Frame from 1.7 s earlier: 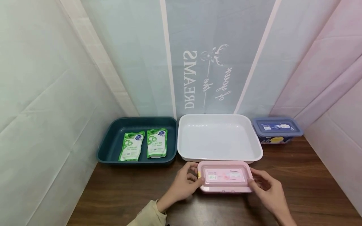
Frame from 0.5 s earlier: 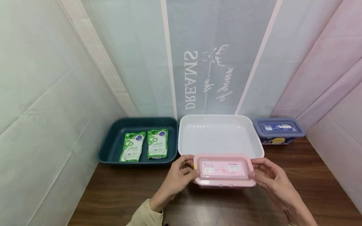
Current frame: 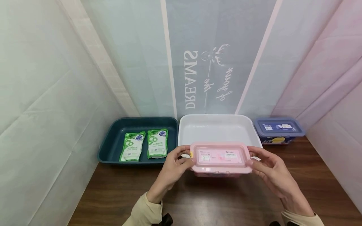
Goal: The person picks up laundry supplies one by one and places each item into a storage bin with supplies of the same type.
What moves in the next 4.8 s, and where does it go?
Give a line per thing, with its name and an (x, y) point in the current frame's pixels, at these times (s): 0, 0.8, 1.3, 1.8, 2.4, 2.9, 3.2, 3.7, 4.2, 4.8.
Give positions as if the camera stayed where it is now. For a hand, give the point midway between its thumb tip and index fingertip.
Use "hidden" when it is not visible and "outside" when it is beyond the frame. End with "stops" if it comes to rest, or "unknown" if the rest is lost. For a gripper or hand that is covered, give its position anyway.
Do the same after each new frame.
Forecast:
pink laundry pod box: (220, 158) (220, 136) (219, 125) (219, 117) (217, 116) (214, 117) (214, 119) (212, 121) stops
left hand: (197, 156) (195, 135) (195, 124) (196, 118) (197, 117) (198, 120) stops
right hand: (252, 157) (255, 134) (251, 125) (249, 117) (244, 115) (240, 118) (238, 120) (236, 121) stops

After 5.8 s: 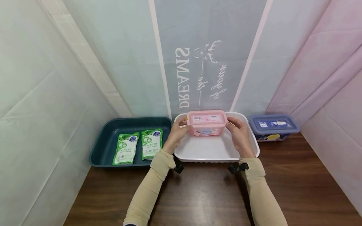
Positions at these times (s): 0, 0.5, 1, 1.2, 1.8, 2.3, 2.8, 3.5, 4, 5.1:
blue laundry pod box: (274, 127) (274, 127) (275, 127) (275, 128) (279, 136) (282, 141) (285, 146) (289, 157) (289, 165) (263, 173)
left hand: (192, 123) (193, 129) (201, 140) (201, 142) (203, 144) (206, 147) (207, 148) (218, 154) (229, 162) (235, 169)
right hand: (231, 121) (244, 117) (275, 124) (275, 127) (280, 135) (283, 140) (285, 146) (289, 157) (288, 165) (257, 177)

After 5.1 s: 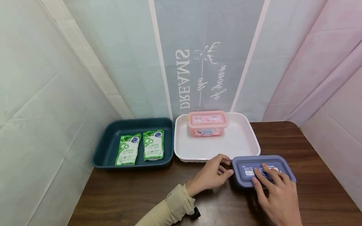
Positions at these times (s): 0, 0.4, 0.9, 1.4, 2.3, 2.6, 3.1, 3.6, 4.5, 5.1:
blue laundry pod box: (263, 171) (256, 173) (249, 176) (239, 177) (222, 184) (218, 184) (217, 176) (216, 165) (218, 143) (217, 133)
left hand: (236, 168) (235, 170) (229, 172) (219, 173) (200, 180) (197, 180) (193, 173) (191, 160) (190, 140) (190, 133)
right hand: (258, 176) (253, 178) (269, 176) (269, 174) (251, 184) (247, 184) (248, 176) (250, 168) (252, 142) (248, 130)

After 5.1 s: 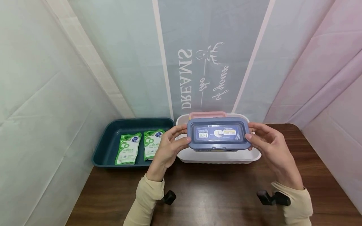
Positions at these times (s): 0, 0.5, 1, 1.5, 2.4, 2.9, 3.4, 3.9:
blue laundry pod box: (218, 134) (215, 134) (213, 136) (212, 138) (212, 141) stops
right hand: (250, 132) (245, 131) (239, 131) (237, 133) (236, 136) stops

